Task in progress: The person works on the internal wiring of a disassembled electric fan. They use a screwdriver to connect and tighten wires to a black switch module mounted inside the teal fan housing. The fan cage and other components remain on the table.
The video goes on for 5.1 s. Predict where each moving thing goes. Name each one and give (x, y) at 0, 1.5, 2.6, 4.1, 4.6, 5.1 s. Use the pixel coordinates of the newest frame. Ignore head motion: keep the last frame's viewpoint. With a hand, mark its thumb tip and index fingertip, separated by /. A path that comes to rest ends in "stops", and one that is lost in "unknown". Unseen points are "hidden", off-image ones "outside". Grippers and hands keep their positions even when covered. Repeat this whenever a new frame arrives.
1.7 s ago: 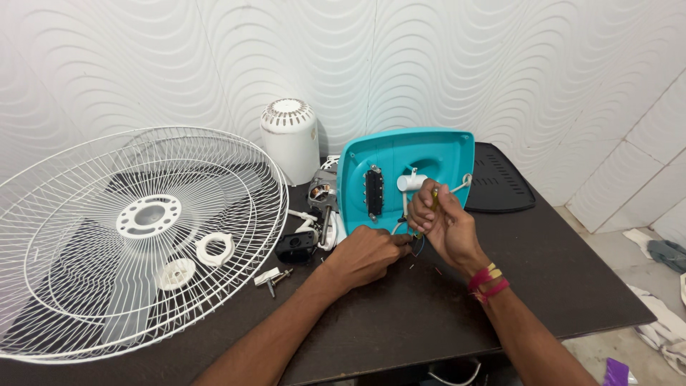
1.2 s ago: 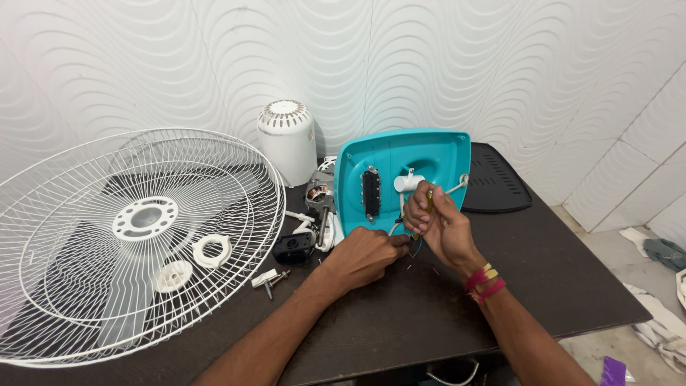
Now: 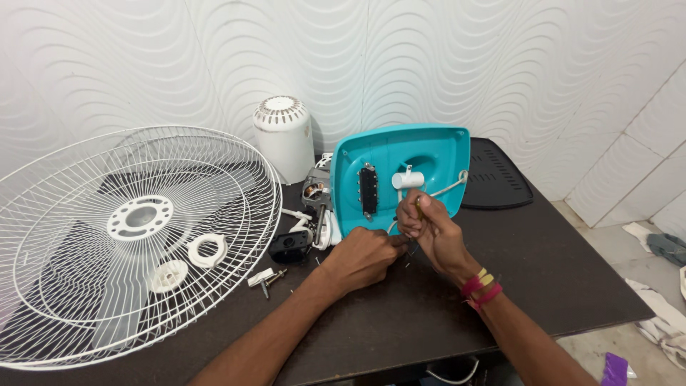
yellow-handled screwdriver: (417, 212) (417, 214) (428, 215) (436, 212) (433, 213) (423, 216)
right hand: (424, 195)/(420, 218) (429, 190)/(419, 212) (443, 192)/(430, 216) (451, 193)/(444, 215) (448, 192)/(441, 215) (432, 199)/(429, 220)

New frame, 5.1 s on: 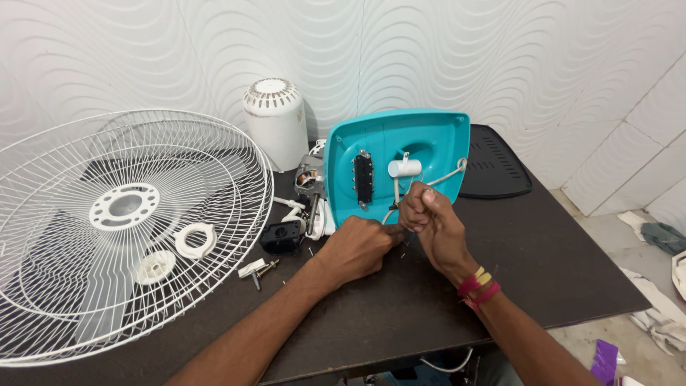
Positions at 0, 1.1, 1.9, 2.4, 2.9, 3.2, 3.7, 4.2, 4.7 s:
yellow-handled screwdriver: (419, 208) (424, 209) (425, 210) (426, 209) (422, 210) (419, 210) (419, 216) (419, 222) (419, 227)
bunch of thin fan wires: (403, 228) (404, 228) (402, 227) (402, 228) (403, 228) (402, 230) (394, 218) (405, 221) (399, 213)
left hand: (380, 248)/(396, 238) (383, 245)/(398, 239) (383, 246)/(399, 238) (383, 245)/(398, 237) (383, 246)/(400, 235) (382, 249)/(391, 243) (384, 245)/(398, 239) (388, 244)/(397, 241) (397, 231)/(392, 228)
right hand: (428, 191)/(425, 213) (436, 188)/(431, 212) (437, 189)/(432, 213) (437, 188)/(433, 212) (435, 189)/(429, 213) (430, 186)/(425, 213) (418, 196)/(413, 218) (413, 198)/(416, 206) (423, 207)/(431, 208)

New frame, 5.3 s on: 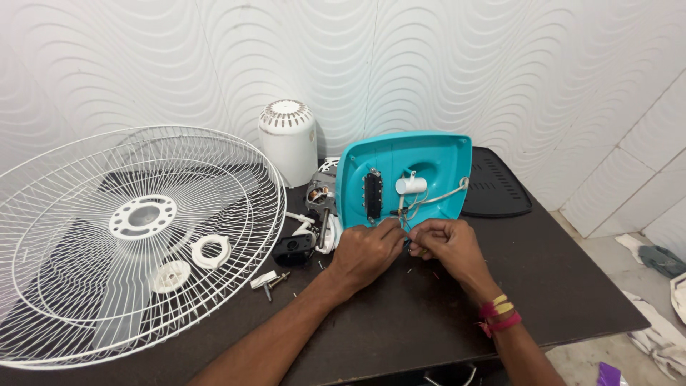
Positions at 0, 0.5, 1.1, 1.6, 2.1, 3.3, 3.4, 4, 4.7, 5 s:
right hand: (416, 232)/(411, 237) (410, 230)/(407, 229) (408, 230)/(407, 220) (409, 229)/(411, 224) (408, 232)/(410, 225) (410, 227)/(410, 229) (410, 226)/(410, 231) (409, 228)/(411, 235) (410, 232)/(411, 227) (403, 246)/(404, 240)

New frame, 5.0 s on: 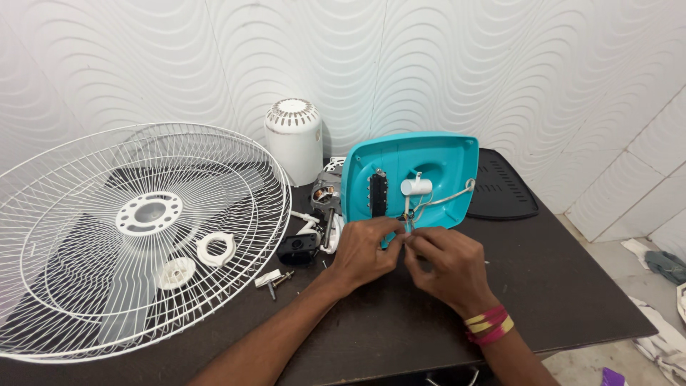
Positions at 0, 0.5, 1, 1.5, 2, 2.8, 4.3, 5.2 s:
yellow-handled screwdriver: (430, 252) (430, 252) (430, 252) (430, 252) (430, 252) hidden (426, 245) (435, 225)
left hand: (401, 235)/(401, 229) (402, 234)/(404, 227) (406, 237)/(406, 231) (404, 233)/(408, 227) (401, 237)/(407, 232) (404, 241)/(405, 240) (395, 250)/(405, 249) (395, 250)/(406, 254)
right hand: (408, 247)/(410, 241) (413, 239)/(416, 229) (416, 236)/(420, 231) (421, 227)/(414, 237) (416, 239)/(418, 230) (414, 240)/(415, 228) (432, 236)/(432, 229) (447, 219)/(442, 200)

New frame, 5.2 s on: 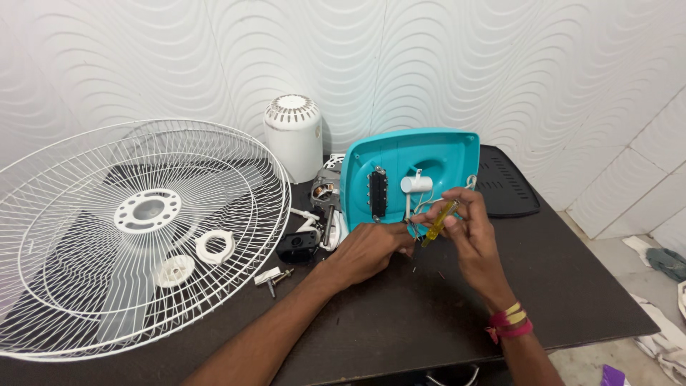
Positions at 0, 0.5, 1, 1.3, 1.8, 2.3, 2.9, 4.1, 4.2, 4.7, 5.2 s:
yellow-handled screwdriver: (437, 224) (440, 223) (432, 226) (428, 229) (429, 229) (426, 234) stops
right hand: (448, 216)/(443, 197) (451, 210)/(447, 195) (439, 214)/(440, 204) (437, 217)/(432, 207) (436, 220)/(431, 217) (433, 225)/(432, 225) (430, 228)/(431, 229) (430, 226)/(431, 231) (431, 227)/(431, 230) (425, 230)/(423, 231) (429, 226)/(430, 228)

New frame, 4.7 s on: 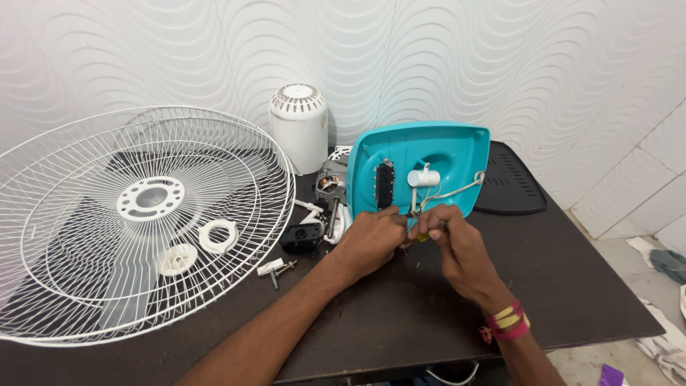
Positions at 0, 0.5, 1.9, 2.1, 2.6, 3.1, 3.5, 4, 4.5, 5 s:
yellow-handled screwdriver: (426, 234) (427, 233) (437, 227) (433, 229) (433, 229) (443, 225) (442, 227) (441, 228) (448, 225) (449, 226)
left hand: (398, 242)/(402, 242) (396, 243)/(403, 245) (398, 245)/(404, 245) (399, 244)/(404, 243) (396, 245)/(406, 243) (401, 244)/(413, 236) (404, 247)/(412, 243) (391, 246)/(413, 241) (409, 242)/(414, 236) (403, 237)/(420, 231)
right hand: (431, 227)/(428, 228) (435, 223)/(436, 225) (447, 218)/(449, 215) (443, 219)/(445, 217) (442, 220)/(443, 220) (453, 215)/(457, 212) (455, 217)/(457, 212) (448, 218)/(452, 215) (460, 212)/(463, 208) (462, 212)/(465, 209)

